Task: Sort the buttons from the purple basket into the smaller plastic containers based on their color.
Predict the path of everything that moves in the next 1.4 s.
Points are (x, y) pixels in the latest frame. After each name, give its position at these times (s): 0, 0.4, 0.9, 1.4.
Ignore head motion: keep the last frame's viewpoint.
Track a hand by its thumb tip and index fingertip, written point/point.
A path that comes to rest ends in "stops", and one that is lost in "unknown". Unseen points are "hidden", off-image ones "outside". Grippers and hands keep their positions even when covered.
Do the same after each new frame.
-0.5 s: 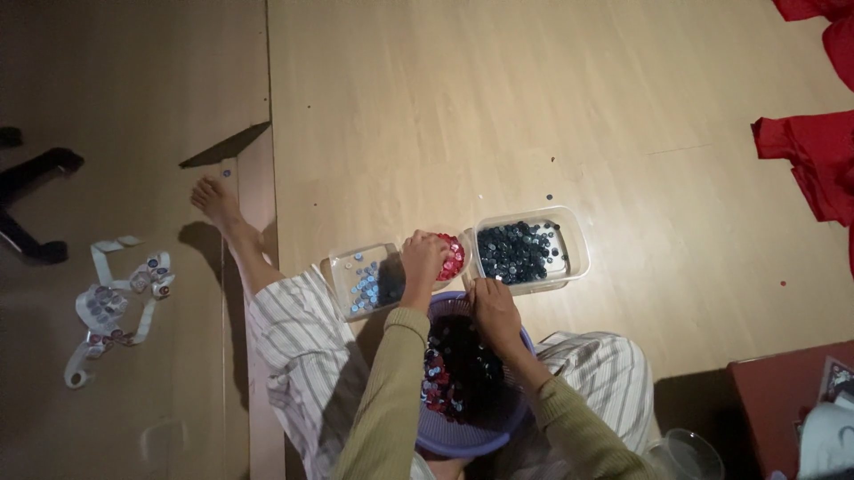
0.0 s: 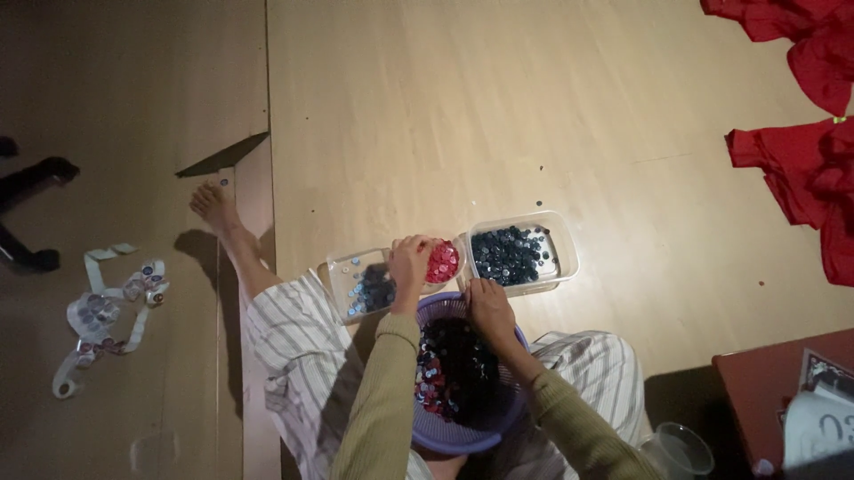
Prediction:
purple plastic basket: (462, 373) (453, 364) (455, 346) (455, 346)
left hand: (435, 240)/(428, 246) (376, 257)/(379, 264) (446, 301)/(433, 281) (443, 336)/(439, 331)
right hand: (464, 288)/(472, 294) (460, 285)/(465, 282) (462, 355)/(459, 320) (445, 349)/(448, 332)

